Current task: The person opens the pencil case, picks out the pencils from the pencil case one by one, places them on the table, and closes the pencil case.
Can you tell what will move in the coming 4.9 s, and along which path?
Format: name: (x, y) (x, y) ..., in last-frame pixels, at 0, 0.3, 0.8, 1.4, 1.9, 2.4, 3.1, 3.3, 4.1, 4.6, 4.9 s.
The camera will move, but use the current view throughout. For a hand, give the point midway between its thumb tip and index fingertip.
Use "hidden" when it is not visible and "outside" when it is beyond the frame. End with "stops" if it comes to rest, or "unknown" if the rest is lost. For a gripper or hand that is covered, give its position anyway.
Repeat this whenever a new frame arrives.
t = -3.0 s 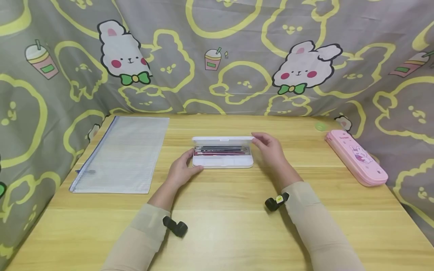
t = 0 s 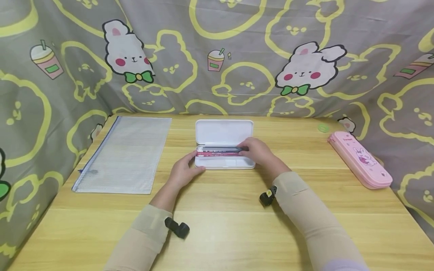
black pencil: hidden hidden (224, 149) (248, 144) (285, 150) (292, 153) stops
right hand: (239, 151) (239, 152) (240, 151) (265, 147) (302, 154) (309, 157) (290, 148) (271, 147) (239, 151) stops

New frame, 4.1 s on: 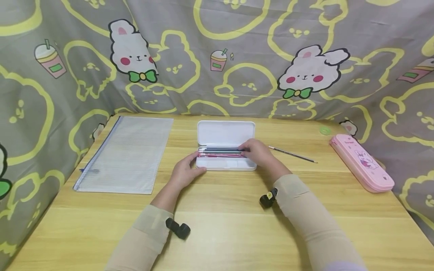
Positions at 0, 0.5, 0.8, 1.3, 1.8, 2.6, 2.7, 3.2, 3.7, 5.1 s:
light green pencil: hidden hidden hidden (225, 151) (226, 150) (275, 151) (281, 153) (291, 157) stops
right hand: (240, 152) (241, 152) (243, 153) (242, 153) (242, 151) (292, 156) (297, 158) (309, 163) (307, 162) (238, 155)

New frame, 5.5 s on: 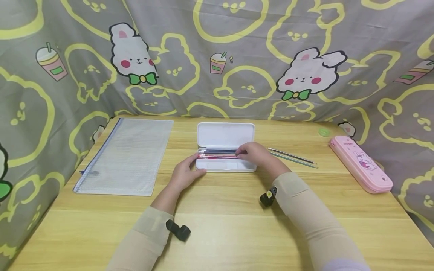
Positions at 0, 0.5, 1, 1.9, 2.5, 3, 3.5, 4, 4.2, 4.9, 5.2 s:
red striped pencil: (224, 155) (225, 155) (224, 157) (263, 152) (288, 161) (290, 163) stops
right hand: (238, 156) (238, 160) (238, 160) (275, 157) (300, 167) (301, 169) (278, 158) (247, 152) (242, 153) stops

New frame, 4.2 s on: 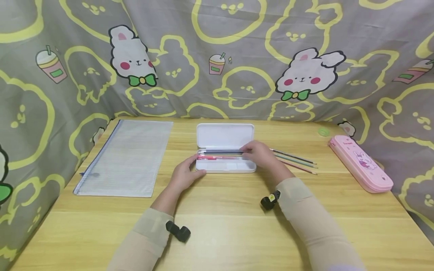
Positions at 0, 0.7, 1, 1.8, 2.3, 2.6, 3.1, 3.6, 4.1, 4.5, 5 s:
dark blue pencil: hidden (224, 153) (225, 153) (249, 148) (276, 155) (287, 163) (288, 168) (288, 172) stops
right hand: (242, 153) (239, 155) (240, 155) (266, 152) (294, 162) (305, 170) (305, 174) (294, 166) (268, 155) (248, 153) (241, 156)

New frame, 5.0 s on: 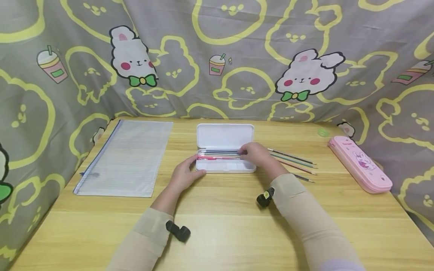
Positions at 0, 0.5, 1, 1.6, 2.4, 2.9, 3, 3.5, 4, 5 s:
teal pencil: (224, 151) (224, 151) (228, 150) (269, 160) (287, 176) (288, 179) stops
right hand: (240, 156) (240, 157) (246, 154) (282, 166) (305, 182) (307, 187) (307, 187) (300, 176) (262, 155) (237, 156)

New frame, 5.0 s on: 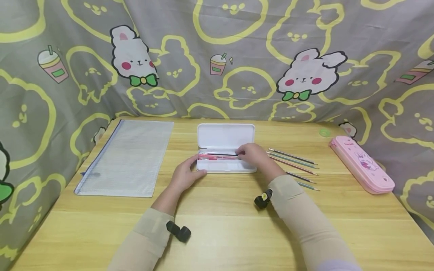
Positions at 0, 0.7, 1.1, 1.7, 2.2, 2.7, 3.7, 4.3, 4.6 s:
dark navy pencil: (225, 154) (225, 154) (230, 151) (260, 154) (288, 174) (289, 184) stops
right hand: (238, 156) (237, 156) (240, 153) (274, 159) (299, 180) (302, 190) (286, 173) (247, 153) (240, 154)

